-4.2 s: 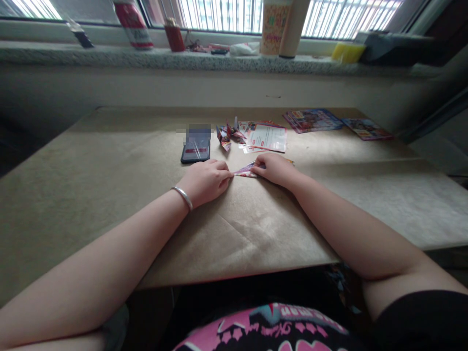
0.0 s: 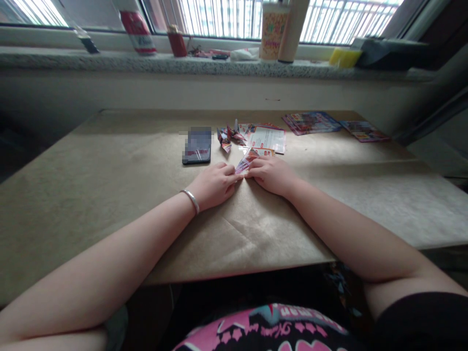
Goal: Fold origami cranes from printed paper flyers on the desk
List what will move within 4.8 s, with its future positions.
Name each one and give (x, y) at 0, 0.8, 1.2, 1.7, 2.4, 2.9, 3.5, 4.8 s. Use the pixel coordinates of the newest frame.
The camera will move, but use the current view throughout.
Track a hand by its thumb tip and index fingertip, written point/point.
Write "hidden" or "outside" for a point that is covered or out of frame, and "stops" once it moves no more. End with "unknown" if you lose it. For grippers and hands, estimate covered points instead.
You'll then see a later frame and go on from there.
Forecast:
partly folded printed flyer square: (246, 164) (256, 163) (257, 162) (257, 162) (256, 164) (254, 164) (248, 163) (253, 160)
left hand: (235, 184)/(245, 178) (234, 184)/(244, 179) (238, 185)/(247, 177) (239, 185)/(248, 178) (221, 183)/(226, 188) (236, 180)/(238, 170) (240, 176)/(235, 177) (230, 169)/(225, 173)
right hand: (251, 174)/(243, 178) (277, 171)/(270, 173) (282, 171)/(276, 172) (283, 171)/(276, 172) (283, 171)/(276, 173) (274, 167)/(272, 166) (248, 173)/(246, 174) (281, 159)/(277, 158)

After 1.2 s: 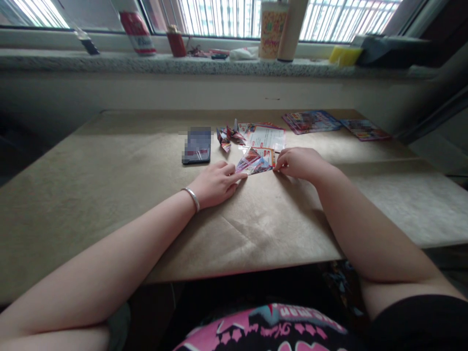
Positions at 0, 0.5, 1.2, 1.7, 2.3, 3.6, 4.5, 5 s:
partly folded printed flyer square: (256, 162) (257, 162) (255, 163) (254, 164) (247, 163) (252, 160) (244, 171) (252, 164)
left hand: (238, 185)/(246, 177) (238, 184)/(247, 178) (220, 183)/(226, 188) (235, 180)/(238, 170) (239, 176)/(235, 177) (229, 169)/(224, 173) (238, 177)/(234, 180) (233, 173)/(229, 174)
right hand: (281, 171)/(275, 172) (282, 170)/(275, 172) (282, 170)/(275, 173) (273, 166)/(271, 166) (247, 173)/(245, 174) (280, 159)/(276, 158) (246, 177)/(246, 178) (266, 163)/(264, 165)

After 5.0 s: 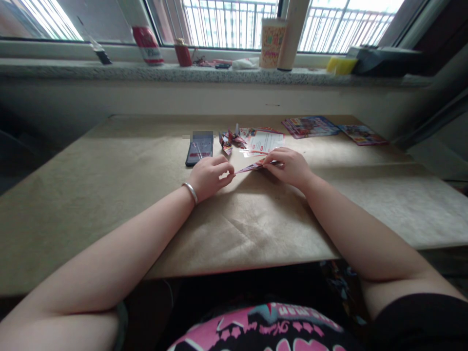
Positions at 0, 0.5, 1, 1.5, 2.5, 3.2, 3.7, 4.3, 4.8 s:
partly folded printed flyer square: (252, 166) (247, 178) (246, 185) (246, 185) (249, 187) (254, 186) stops
left hand: (234, 173)/(230, 175) (233, 173)/(236, 172) (240, 188)/(243, 168) (240, 191)/(243, 166) (236, 187)/(235, 188) (236, 186)/(243, 181) (235, 186)/(242, 180) (237, 190)/(245, 180) (242, 195)/(247, 178)
right hand: (266, 165)/(264, 167) (258, 176)/(256, 178) (254, 185)/(252, 185) (258, 181)/(253, 181) (257, 171)/(254, 172) (268, 192)/(260, 176) (266, 189)/(260, 164) (264, 175)/(263, 154) (265, 172)/(262, 155)

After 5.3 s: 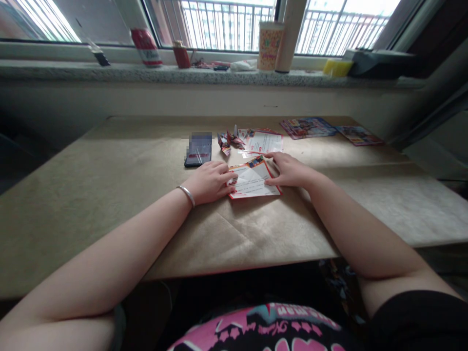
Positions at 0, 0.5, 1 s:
left hand: (236, 188)/(237, 179) (238, 196)/(244, 184) (240, 198)/(251, 185)
right hand: (267, 182)/(264, 160) (265, 174)/(267, 175) (258, 168)/(257, 162)

